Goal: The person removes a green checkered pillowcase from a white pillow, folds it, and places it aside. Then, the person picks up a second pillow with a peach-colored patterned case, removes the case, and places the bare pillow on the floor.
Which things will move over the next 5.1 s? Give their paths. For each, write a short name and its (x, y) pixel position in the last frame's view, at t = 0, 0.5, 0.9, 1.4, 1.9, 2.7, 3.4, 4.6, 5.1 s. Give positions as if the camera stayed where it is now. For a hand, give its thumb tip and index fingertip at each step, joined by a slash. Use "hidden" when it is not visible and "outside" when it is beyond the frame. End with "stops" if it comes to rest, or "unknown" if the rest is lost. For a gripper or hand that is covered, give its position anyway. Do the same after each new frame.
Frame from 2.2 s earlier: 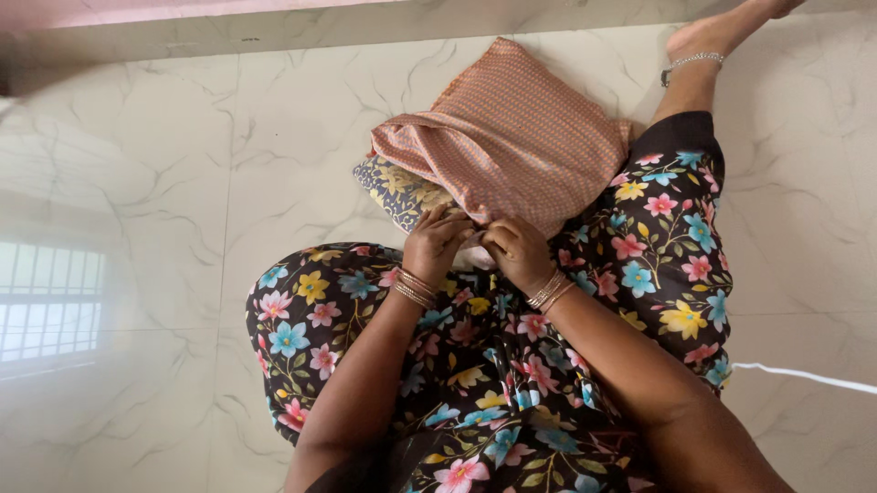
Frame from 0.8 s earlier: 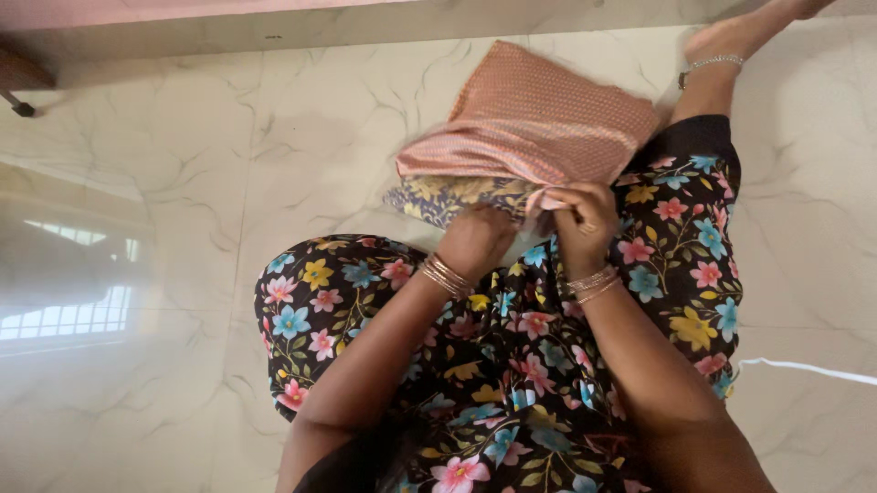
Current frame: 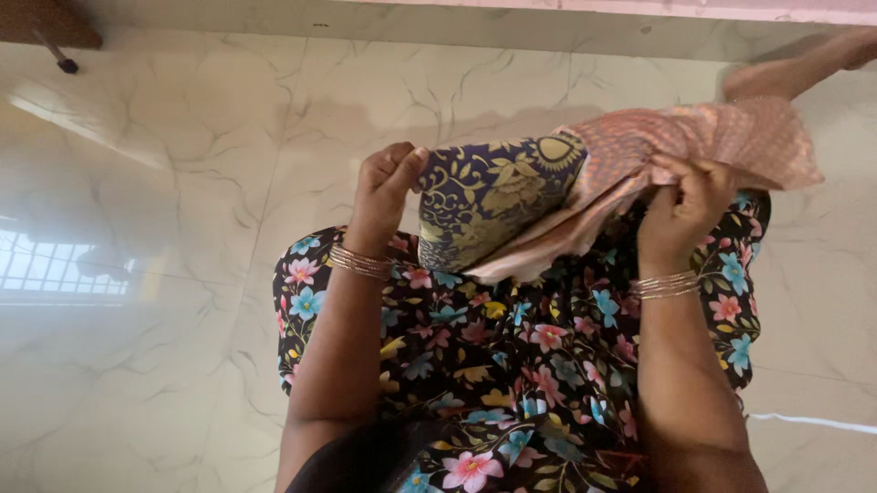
navy and gold floral pillow: (493, 192) (476, 183) (522, 173) (524, 180) (533, 197) (508, 191) (561, 211) (478, 175) (487, 162)
peach patterned pillowcase: (658, 162) (644, 155) (646, 155) (650, 163) (659, 177) (647, 141) (678, 167) (593, 144) (610, 132)
left hand: (425, 151)/(418, 181) (390, 139)/(393, 151) (517, 136)/(494, 129) (531, 170)/(500, 160) (518, 188)/(491, 174) (487, 171)/(468, 169) (512, 229)/(498, 214) (442, 226)/(395, 205) (435, 196)/(435, 202)
right hand: (666, 175)/(657, 164) (650, 183)/(648, 171) (638, 194)/(636, 174) (540, 220)/(532, 194) (689, 180)/(746, 142) (573, 207)/(579, 166) (691, 182)/(737, 150) (567, 224)/(582, 191) (533, 224)/(549, 194)

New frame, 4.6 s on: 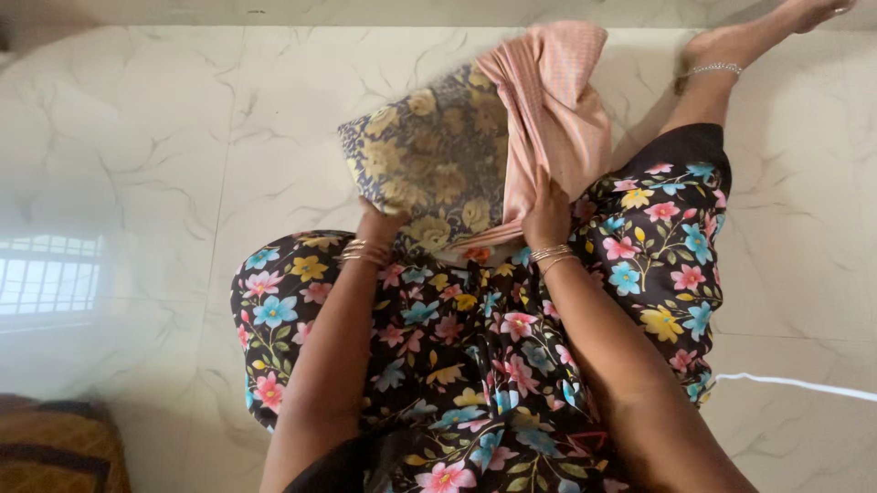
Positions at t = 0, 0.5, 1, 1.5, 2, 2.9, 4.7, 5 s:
navy and gold floral pillow: (438, 157) (445, 143) (454, 129) (428, 136) (386, 160) (494, 166) (455, 125) (470, 151)
peach patterned pillowcase: (552, 116) (567, 103) (577, 101) (558, 98) (562, 81) (562, 81) (636, 112) (775, 122)
left hand: (405, 214)/(354, 197) (394, 185)/(396, 189) (437, 196)/(440, 212) (342, 166)/(351, 177) (268, 183)/(282, 194) (346, 174)/(355, 195) (317, 170)/(302, 187) (340, 173)/(319, 188)
right hand: (532, 203)/(545, 167) (496, 207)/(509, 175) (477, 234)/(477, 221) (540, 214)/(549, 201) (523, 194)/(536, 178) (671, 156)/(663, 168) (676, 140)/(677, 119) (779, 148)/(809, 138)

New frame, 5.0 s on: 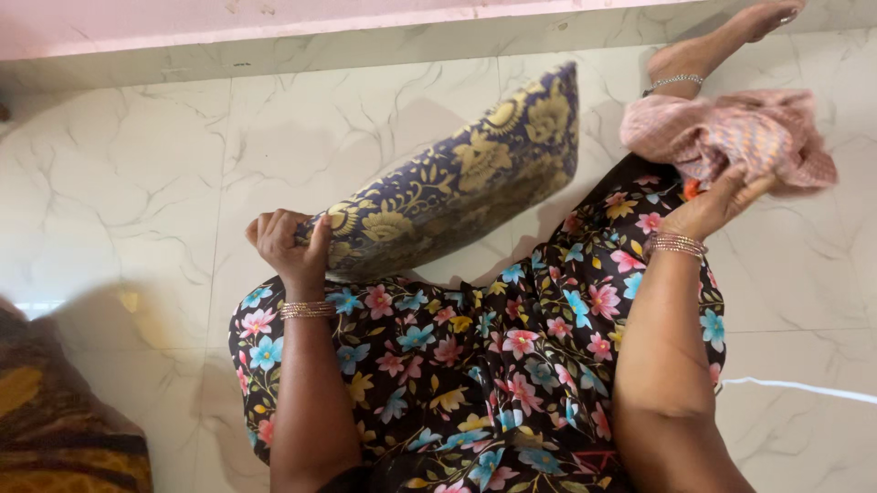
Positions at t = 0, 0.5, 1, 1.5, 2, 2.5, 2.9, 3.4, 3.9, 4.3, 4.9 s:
navy and gold floral pillow: (449, 185) (471, 223) (471, 210) (481, 217) (475, 214) (480, 211) (483, 217) (488, 210) (481, 216) (480, 212) (472, 195)
peach patterned pillowcase: (726, 137) (696, 152) stops
left hand: (329, 214)/(311, 229) (387, 218)/(360, 225) (388, 211)/(371, 213) (483, 203)/(473, 192) (412, 180)/(405, 182) (378, 178)/(376, 184) (457, 185)/(447, 184) (479, 187)/(469, 186) (447, 180)/(437, 184) (398, 185)/(392, 188) (317, 211)/(321, 201)
right hand: (738, 159)/(766, 148) (542, 179)/(545, 165) (547, 158)/(550, 160) (497, 196)/(495, 187) (567, 165)/(554, 165) (608, 157)/(594, 160) (543, 178)/(536, 177) (530, 189)/(524, 186) (554, 179)/(546, 173) (600, 161)/(584, 167) (621, 177)/(606, 164)

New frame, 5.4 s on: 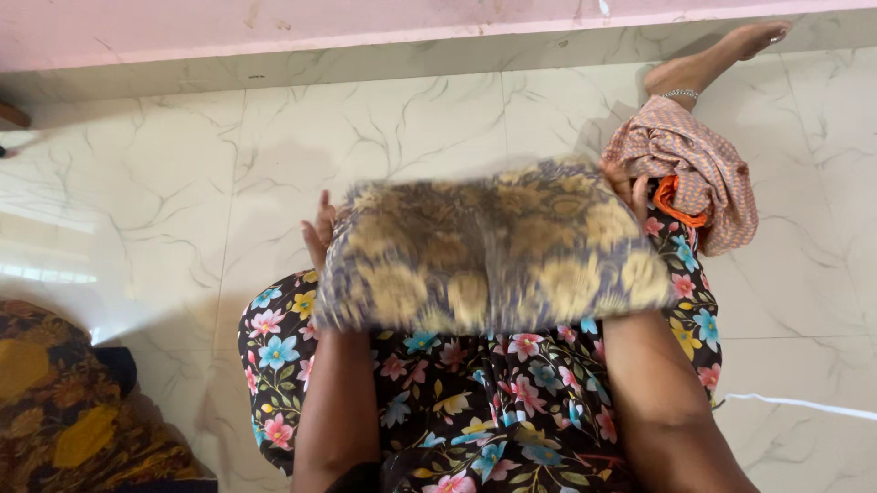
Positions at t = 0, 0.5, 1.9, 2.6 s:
navy and gold floral pillow: (491, 251) (474, 219) (494, 212) (488, 209)
left hand: (309, 224)/(343, 201) (377, 236)/(365, 214) (386, 209)/(380, 210) (389, 195)/(386, 197)
right hand: (634, 183)/(602, 169) (577, 210)/(588, 182) (620, 180)/(615, 183) (575, 176)/(563, 176)

